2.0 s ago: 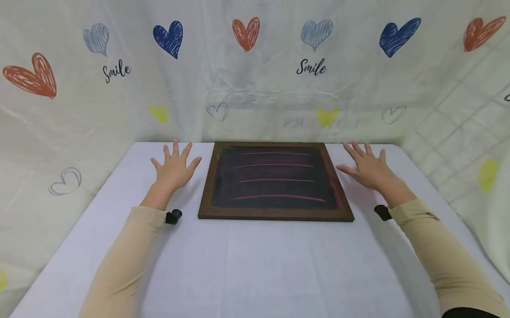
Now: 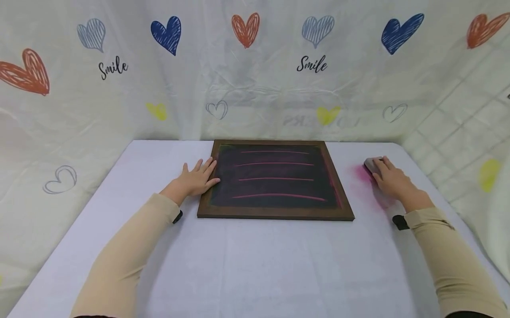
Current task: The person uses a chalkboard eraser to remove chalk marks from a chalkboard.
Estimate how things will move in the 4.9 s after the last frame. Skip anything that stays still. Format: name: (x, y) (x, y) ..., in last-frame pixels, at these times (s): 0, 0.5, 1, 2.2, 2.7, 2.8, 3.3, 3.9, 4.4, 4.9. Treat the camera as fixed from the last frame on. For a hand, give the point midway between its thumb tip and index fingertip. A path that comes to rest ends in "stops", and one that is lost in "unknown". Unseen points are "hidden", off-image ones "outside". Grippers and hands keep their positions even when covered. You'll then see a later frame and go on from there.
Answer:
small gray chalkboard eraser: (374, 167) (374, 163) (353, 162) (328, 186) (331, 193) (330, 193) (327, 195) (314, 193) (297, 193) (279, 194)
right hand: (383, 166) (383, 159) (361, 160) (334, 188) (337, 195) (337, 197) (332, 198) (319, 197) (300, 197) (282, 197)

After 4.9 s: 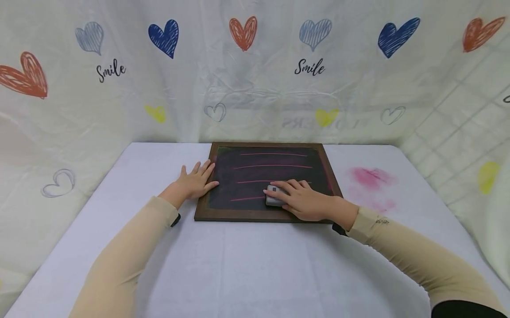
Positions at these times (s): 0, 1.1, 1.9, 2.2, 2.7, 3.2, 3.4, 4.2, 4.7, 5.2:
small gray chalkboard eraser: (277, 196) (232, 197) (308, 194) (310, 194) (269, 194) (233, 197) (241, 196) (310, 192) (317, 183) (317, 181)
right hand: (280, 200) (236, 200) (312, 197) (314, 196) (272, 198) (238, 202) (246, 200) (315, 195) (322, 186) (323, 183)

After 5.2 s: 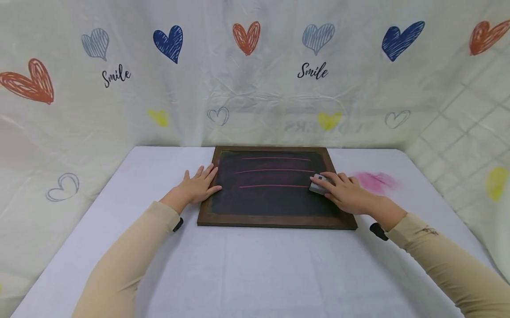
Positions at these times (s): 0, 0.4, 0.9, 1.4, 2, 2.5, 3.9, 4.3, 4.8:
small gray chalkboard eraser: (320, 185) (312, 181) (285, 180) (256, 180) (246, 182) (291, 180) (236, 184) (276, 178) (293, 176)
right hand: (326, 187) (316, 184) (287, 183) (258, 184) (249, 185) (294, 182) (239, 188) (279, 180) (295, 178)

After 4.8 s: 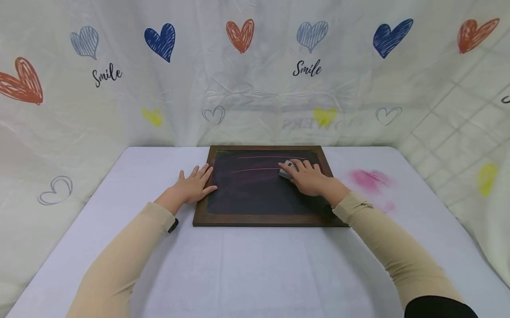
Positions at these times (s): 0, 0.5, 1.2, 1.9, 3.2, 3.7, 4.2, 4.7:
small gray chalkboard eraser: (288, 170) (229, 189) (282, 172) (305, 168) (274, 163) (227, 170) (265, 163) (293, 160)
right hand: (291, 172) (234, 191) (285, 175) (310, 169) (275, 162) (229, 171) (269, 162) (295, 159)

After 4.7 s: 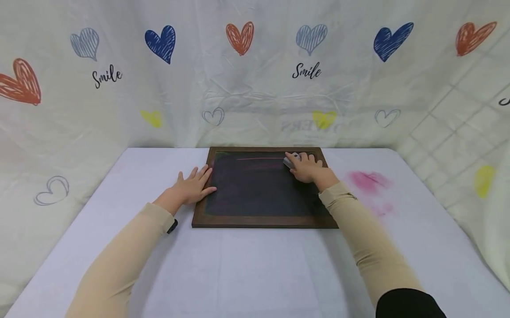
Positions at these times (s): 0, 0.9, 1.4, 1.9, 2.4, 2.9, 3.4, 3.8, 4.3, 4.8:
small gray chalkboard eraser: (292, 162) (270, 168) (291, 165) (252, 180) (295, 161) (308, 153) (300, 153) (266, 153) (231, 157) (285, 154)
right hand: (294, 161) (274, 168) (294, 165) (257, 182) (300, 161) (311, 151) (304, 150) (268, 151) (234, 157) (288, 151)

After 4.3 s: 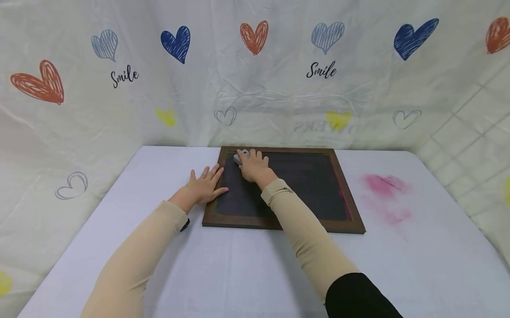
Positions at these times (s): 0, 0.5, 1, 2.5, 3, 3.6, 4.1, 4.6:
small gray chalkboard eraser: (242, 157) (297, 154) (308, 154) (295, 154) (236, 163) (257, 156) (235, 176) (294, 160)
right hand: (245, 157) (300, 152) (311, 152) (298, 152) (241, 164) (259, 156) (240, 179) (298, 161)

